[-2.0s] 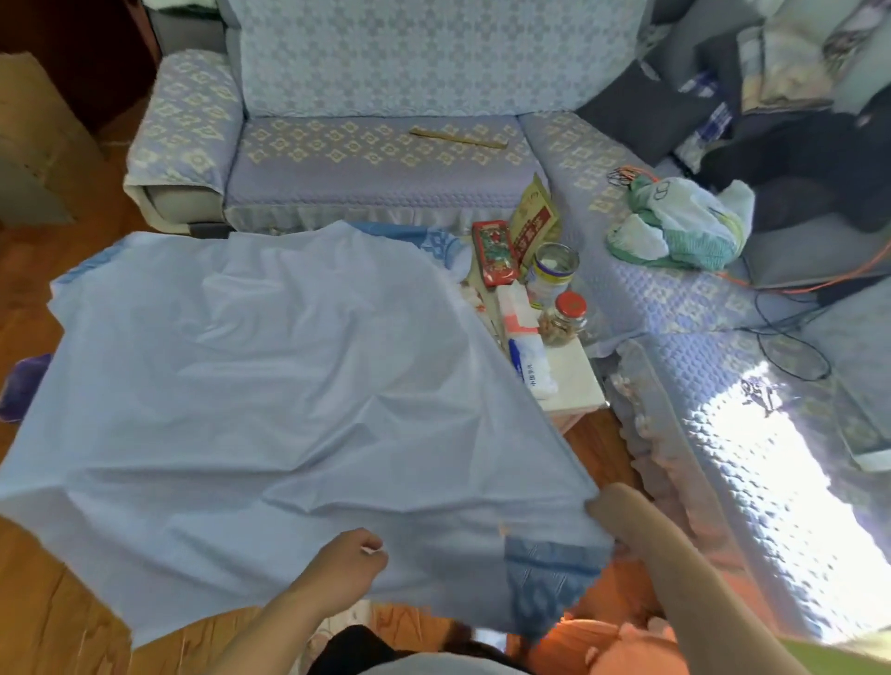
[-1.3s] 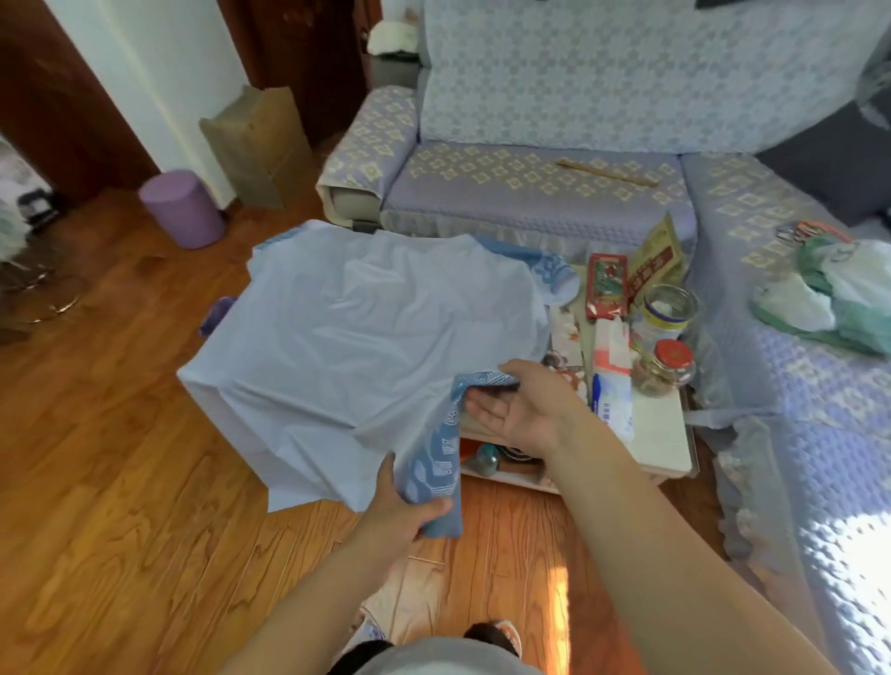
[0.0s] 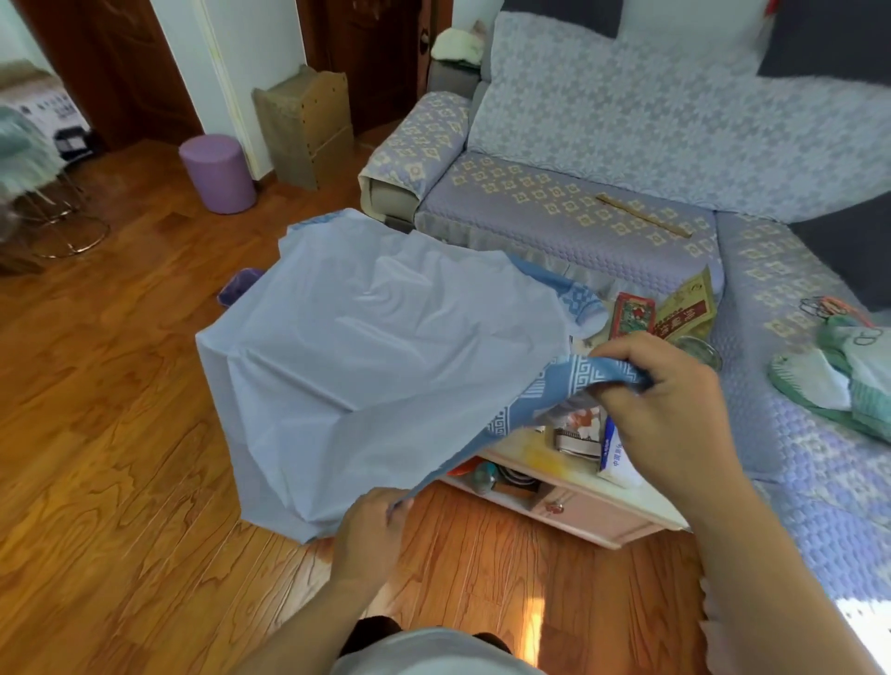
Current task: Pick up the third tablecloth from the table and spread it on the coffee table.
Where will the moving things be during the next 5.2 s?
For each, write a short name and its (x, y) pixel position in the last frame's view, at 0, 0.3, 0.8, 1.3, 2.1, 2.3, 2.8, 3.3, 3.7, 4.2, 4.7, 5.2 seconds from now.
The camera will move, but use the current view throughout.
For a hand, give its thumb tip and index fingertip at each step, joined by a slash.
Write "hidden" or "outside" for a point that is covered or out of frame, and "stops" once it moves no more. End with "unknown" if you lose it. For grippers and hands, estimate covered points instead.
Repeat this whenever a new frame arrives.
blue patterned tablecloth with pale underside: (397, 355) (404, 351) (320, 378) (231, 341) (243, 342) (259, 338) (260, 388) (239, 362) (245, 353) (227, 374) (237, 342) (243, 328)
left hand: (406, 495)/(415, 501) (314, 487)/(332, 473) (370, 446)/(375, 453) (306, 423)/(281, 422) (256, 454)/(253, 464) (196, 421)/(200, 424) (217, 489)/(248, 487) (235, 476)/(224, 466) (162, 512)/(156, 506) (81, 432)/(101, 417) (154, 443)/(160, 417) (157, 476)/(173, 456)
right hand: (592, 384)/(581, 369) (596, 425)/(580, 397) (395, 450)/(400, 445) (239, 478)/(305, 410) (374, 347)/(371, 344) (412, 398)/(402, 398) (254, 486)/(329, 463) (247, 435)/(290, 434) (322, 385)/(335, 399) (258, 503)/(346, 483) (204, 441)/(230, 450) (266, 359)/(265, 380)

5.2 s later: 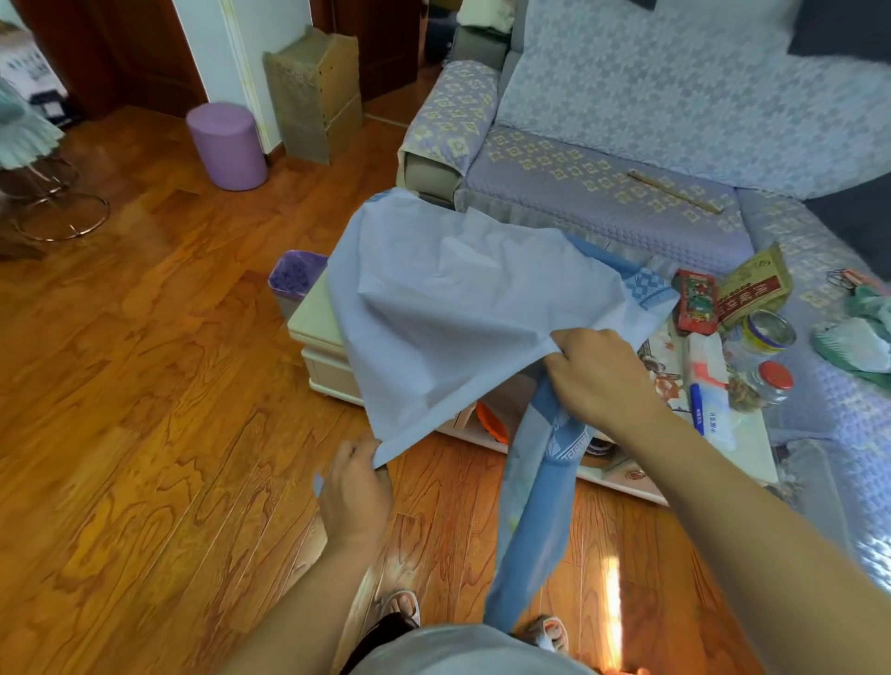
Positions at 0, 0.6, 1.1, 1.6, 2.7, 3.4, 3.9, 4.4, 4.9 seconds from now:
blue patterned tablecloth with pale underside: (480, 320) (479, 326) (452, 369) (424, 400) (421, 394) (447, 461) (500, 511) (494, 551) (498, 493)
left hand: (372, 471)/(381, 450) (317, 491)/(330, 480) (170, 440)/(152, 435) (200, 448)/(151, 416) (308, 396)/(314, 392) (245, 429)/(244, 413) (123, 503)/(150, 478) (158, 570)/(133, 542) (326, 561)/(347, 562)
right hand: (555, 351)/(565, 372) (572, 354)/(584, 379) (521, 484)/(529, 488) (493, 507)/(489, 513) (616, 641)/(600, 634) outside outside outside (618, 619)/(616, 633)

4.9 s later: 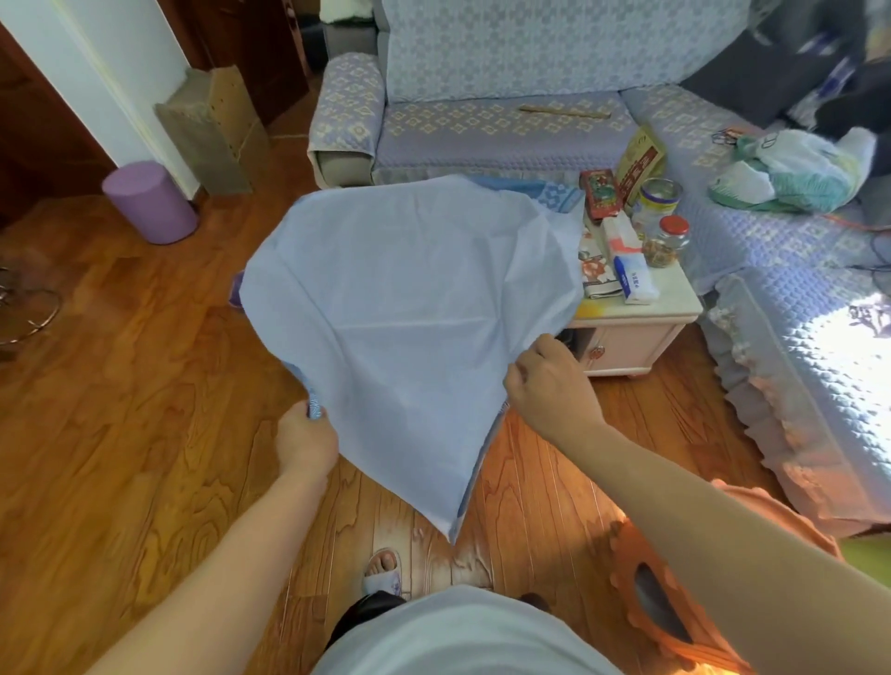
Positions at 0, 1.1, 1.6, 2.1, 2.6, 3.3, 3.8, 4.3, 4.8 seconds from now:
blue patterned tablecloth with pale underside: (418, 320) (344, 300) (314, 264) (307, 286) (301, 245) (301, 239) (311, 237) (309, 238) (333, 250)
left hand: (314, 411)/(331, 412) (292, 420)/(296, 425) (303, 391)/(303, 405) (266, 457)/(274, 454) (320, 359)/(332, 367) (341, 325)/(350, 338) (338, 341)/(342, 333) (326, 340)/(325, 354) (329, 290)/(335, 291)
right hand: (522, 370)/(525, 380) (553, 363)/(566, 356) (364, 342)/(361, 339) (369, 364)/(361, 362) (321, 360)/(309, 353) (334, 354)/(333, 319) (349, 360)/(360, 315) (330, 355)/(316, 325) (392, 403)/(414, 376)

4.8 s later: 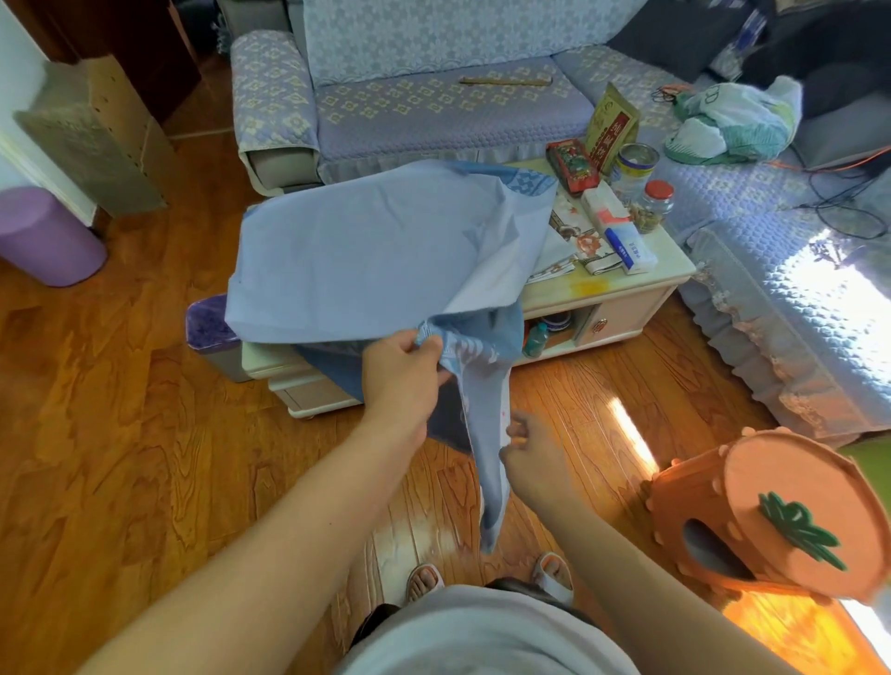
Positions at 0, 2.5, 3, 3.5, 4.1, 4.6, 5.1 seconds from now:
blue patterned tablecloth with pale underside: (411, 285) hidden (520, 249) (517, 246) (414, 189) (474, 181) (580, 96)

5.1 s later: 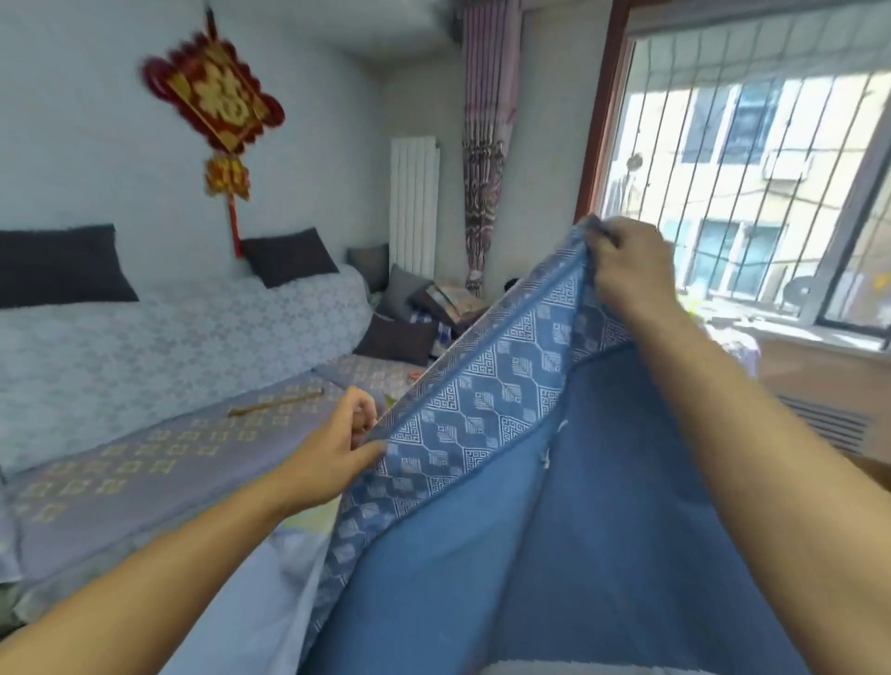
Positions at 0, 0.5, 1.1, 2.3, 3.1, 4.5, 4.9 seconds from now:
blue patterned tablecloth with pale underside: (515, 543) (428, 329) (194, 262) (278, 350) (289, 404) (275, 377) (271, 391)
left hand: (387, 445)/(376, 428) (262, 364)/(270, 378) outside (103, 345)/(103, 357) (230, 339)/(222, 331) (79, 418)/(93, 426) (74, 446)/(46, 414)
right hand: (587, 223)/(579, 252) outside (296, 34)/(303, 41) (301, 144)/(299, 148) (218, 252)/(210, 256) (281, 140)/(280, 140) (253, 172)/(257, 174)

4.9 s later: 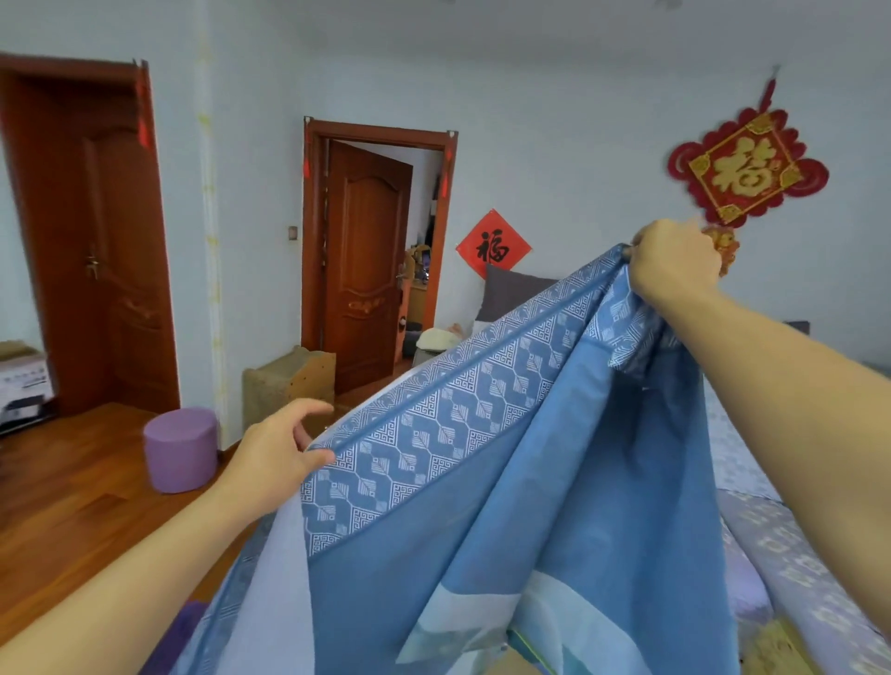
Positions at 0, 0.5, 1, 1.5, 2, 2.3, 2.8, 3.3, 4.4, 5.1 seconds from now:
blue patterned tablecloth with pale underside: (501, 515) (507, 511) (473, 501) (405, 472) (410, 343) (395, 511) outside outside outside outside
left hand: (337, 451)/(336, 419) (309, 463)/(311, 466) (225, 466)/(233, 463) (228, 402)/(242, 396) (230, 319)/(243, 300) (186, 566)/(213, 547) outside outside outside outside
right hand: (635, 258)/(643, 260) (625, 245)/(631, 251) (610, 262)/(617, 274) (541, 326)/(547, 333) (599, 300)/(608, 307) (612, 653)/(611, 636) outside outside outside outside

